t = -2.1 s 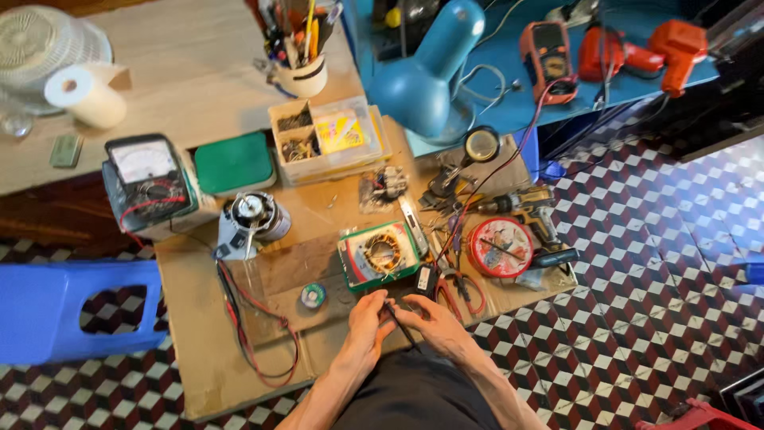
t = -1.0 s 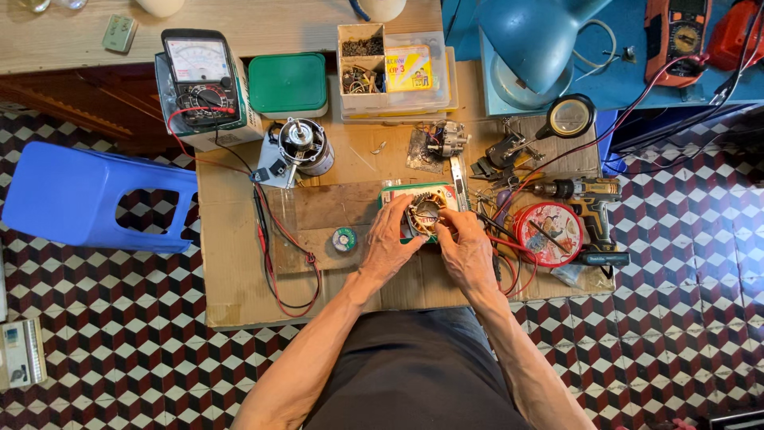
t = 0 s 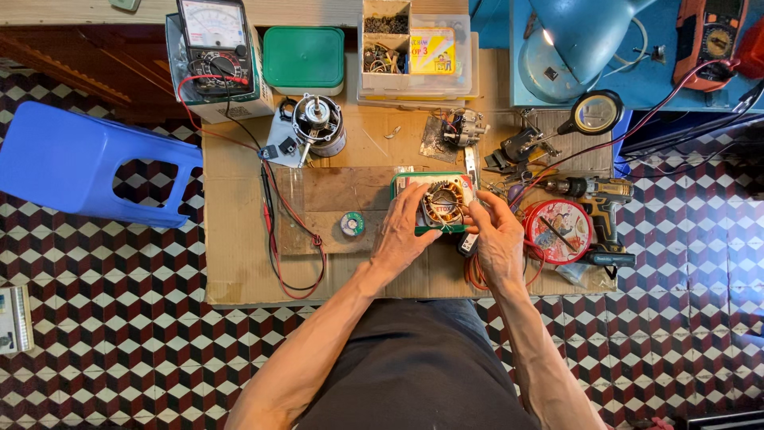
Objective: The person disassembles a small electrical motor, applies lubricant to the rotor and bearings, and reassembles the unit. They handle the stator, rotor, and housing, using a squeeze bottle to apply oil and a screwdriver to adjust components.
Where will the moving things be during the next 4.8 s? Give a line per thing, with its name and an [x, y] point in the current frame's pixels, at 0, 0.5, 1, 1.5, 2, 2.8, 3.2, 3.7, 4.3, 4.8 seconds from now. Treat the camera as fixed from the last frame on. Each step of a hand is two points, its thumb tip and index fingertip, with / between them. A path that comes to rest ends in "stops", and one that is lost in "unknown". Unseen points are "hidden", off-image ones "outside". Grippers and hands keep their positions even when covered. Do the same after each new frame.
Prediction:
metal motor end cover with gearbox: [463, 128] [463, 128] [463, 128] [463, 128] [463, 128] [463, 128] [463, 128] [455, 114] [442, 92] [438, 134]
left hand: [436, 235]/[423, 187] [429, 219]/[438, 229] [438, 223]/[439, 232] [435, 224]/[434, 240] [436, 222]/[433, 238] [424, 235]/[417, 236] [421, 144]/[416, 153] [481, 132]/[494, 100] [447, 112]/[429, 83] [401, 135]/[433, 138]
right hand: [475, 205]/[478, 193] [458, 229]/[463, 211] [450, 230]/[455, 214] [450, 228]/[454, 209] [442, 236]/[451, 214] [445, 235]/[454, 214] [508, 244]/[517, 229] [533, 233]/[534, 223] [530, 227]/[527, 217] [501, 222]/[497, 205]

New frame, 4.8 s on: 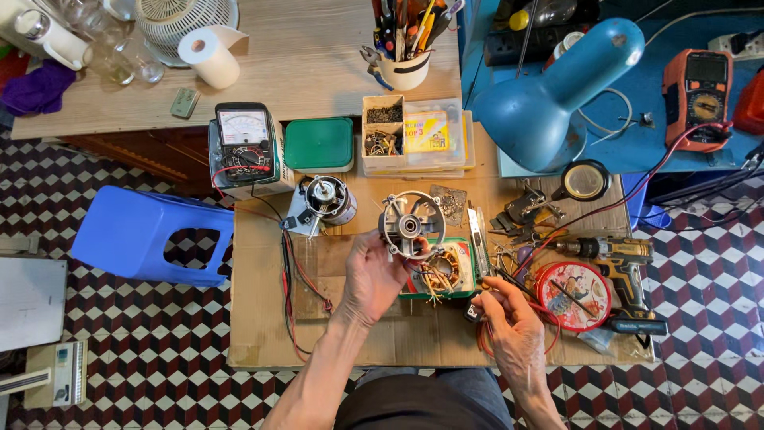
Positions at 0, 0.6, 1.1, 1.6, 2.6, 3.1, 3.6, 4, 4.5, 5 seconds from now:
metal motor end cover with gearbox: [411, 226] [302, 278] [328, 305] [344, 283] [379, 274] stops
rotor with shaft and metal end bracket: [325, 193] [325, 193] [325, 193] [325, 193] [325, 193] [325, 193] [324, 192] [337, 191] [338, 174] [388, 201]
small green solder spool: [359, 293] [359, 293] [359, 293] [352, 284] [341, 270] [325, 271] [340, 273] stops
left hand: [377, 228]/[407, 228] [279, 282]/[295, 274] [308, 297]/[337, 296] [331, 281]/[347, 274] [352, 282]/[353, 275] [307, 280]/[323, 276] [307, 222]/[302, 218] [322, 209]/[320, 204] [303, 176]/[320, 188] [351, 187]/[386, 191]
right hand: [488, 298]/[486, 280] [477, 335]/[477, 319] [443, 340]/[443, 324] [456, 352]/[454, 338] [453, 366]/[452, 361] [408, 301]/[415, 316] [312, 204]/[319, 169] [323, 198]/[331, 170] [318, 172]/[334, 142] [367, 206]/[385, 158]

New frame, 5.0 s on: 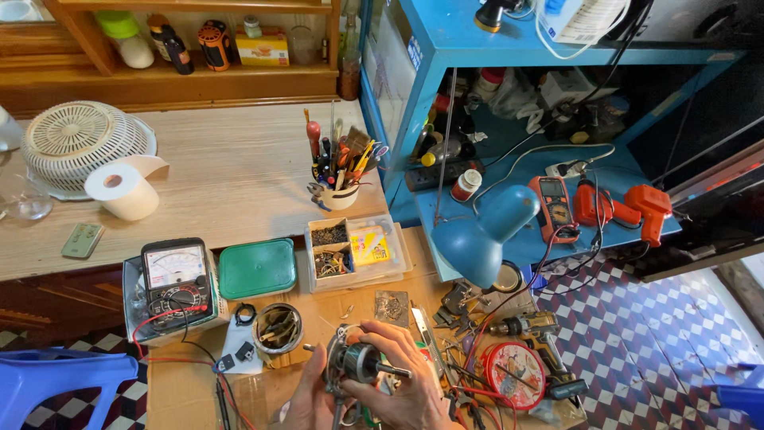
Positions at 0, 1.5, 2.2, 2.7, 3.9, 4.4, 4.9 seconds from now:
rotor with shaft and metal end bracket: [357, 362] [383, 334] [466, 375] [509, 417] [464, 355] [447, 340] [446, 348]
clear oil squeeze bottle with green cap: hidden hidden [622, 288] [558, 256] [547, 264] [547, 264] [563, 268]
left hand: [314, 351]/[348, 344] [328, 309]/[353, 292] [439, 371]/[463, 358] [487, 424]/[508, 408] [433, 341]/[450, 348] [424, 328]/[436, 327] [416, 338]/[431, 334]
right hand: [349, 388]/[362, 337] [414, 156]/[419, 144] [609, 279]/[589, 270] [537, 258]/[555, 238] [477, 362]/[473, 347] [515, 341]/[506, 332] [538, 264]/[551, 251]

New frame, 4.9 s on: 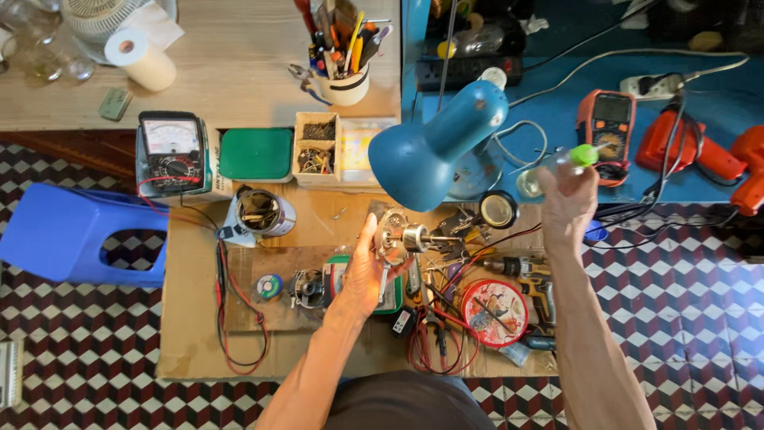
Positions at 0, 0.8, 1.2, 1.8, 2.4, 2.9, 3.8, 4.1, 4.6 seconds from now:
clear oil squeeze bottle with green cap: [555, 172] [422, 318] [419, 320] [419, 320] [418, 322] [418, 321] [418, 320] [539, 290] [562, 161]
left hand: [368, 221]/[392, 223] [364, 231]/[400, 236] [363, 230]/[394, 235] [361, 232]/[394, 237] [362, 233]/[390, 239] [354, 236]/[382, 236] [358, 235]/[384, 238] [354, 227]/[378, 223] [358, 227]/[387, 229]
right hand: [539, 169]/[567, 156] [416, 301]/[419, 320] [416, 300]/[417, 323] [417, 297]/[417, 320] [415, 301]/[419, 322] [415, 302]/[425, 324] [415, 303]/[421, 323] [541, 279]/[536, 279] [546, 163]/[589, 144]

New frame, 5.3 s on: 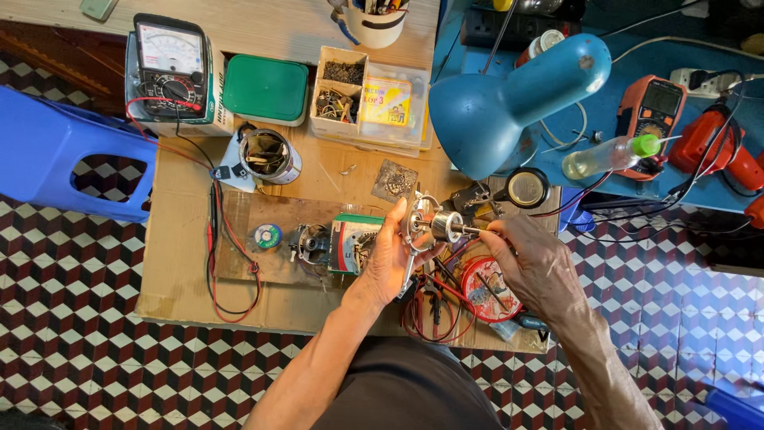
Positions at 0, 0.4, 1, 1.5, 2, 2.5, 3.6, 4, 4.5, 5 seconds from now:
clear oil squeeze bottle with green cap: [609, 156] [609, 156] [609, 156] [609, 156] [609, 156] [609, 156] [458, 295] stops
right hand: [485, 237]/[492, 232] [474, 229]/[479, 239] [477, 222]/[483, 253] [478, 219]/[482, 263] [484, 240]/[484, 234] [495, 211]/[489, 252] [455, 313]/[459, 281] [453, 293]/[453, 305] [459, 292]/[450, 306] [459, 291]/[451, 306]

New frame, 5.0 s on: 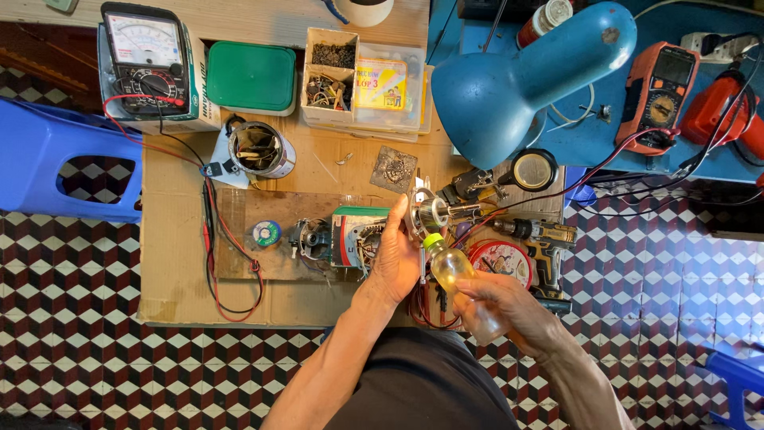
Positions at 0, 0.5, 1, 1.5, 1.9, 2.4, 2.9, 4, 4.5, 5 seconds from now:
rotor with shaft and metal end bracket: [430, 214] [429, 215] [428, 214] [428, 214] [427, 213] [427, 214] [428, 212] [423, 206] [429, 206] [439, 201]
clear oil squeeze bottle with green cap: [462, 287] [462, 287] [462, 287] [460, 288] [459, 287] [459, 287] [460, 287] [480, 308] [636, 150] [622, 135]
left hand: [401, 198]/[423, 199] [400, 198]/[421, 199] [400, 198]/[420, 199] [398, 196]/[419, 200] [398, 196]/[421, 200] [398, 196]/[422, 198] [399, 195]/[420, 198] [389, 189]/[428, 195] [393, 189]/[436, 196] [404, 183]/[460, 195]
right hand: [465, 282]/[456, 297] [464, 281]/[459, 301] [463, 280]/[457, 297] [463, 279]/[457, 299] [461, 279]/[458, 298] [463, 277]/[455, 299] [462, 277]/[456, 296] [485, 316]/[472, 310] [608, 156]/[654, 135] [588, 145]/[622, 119]

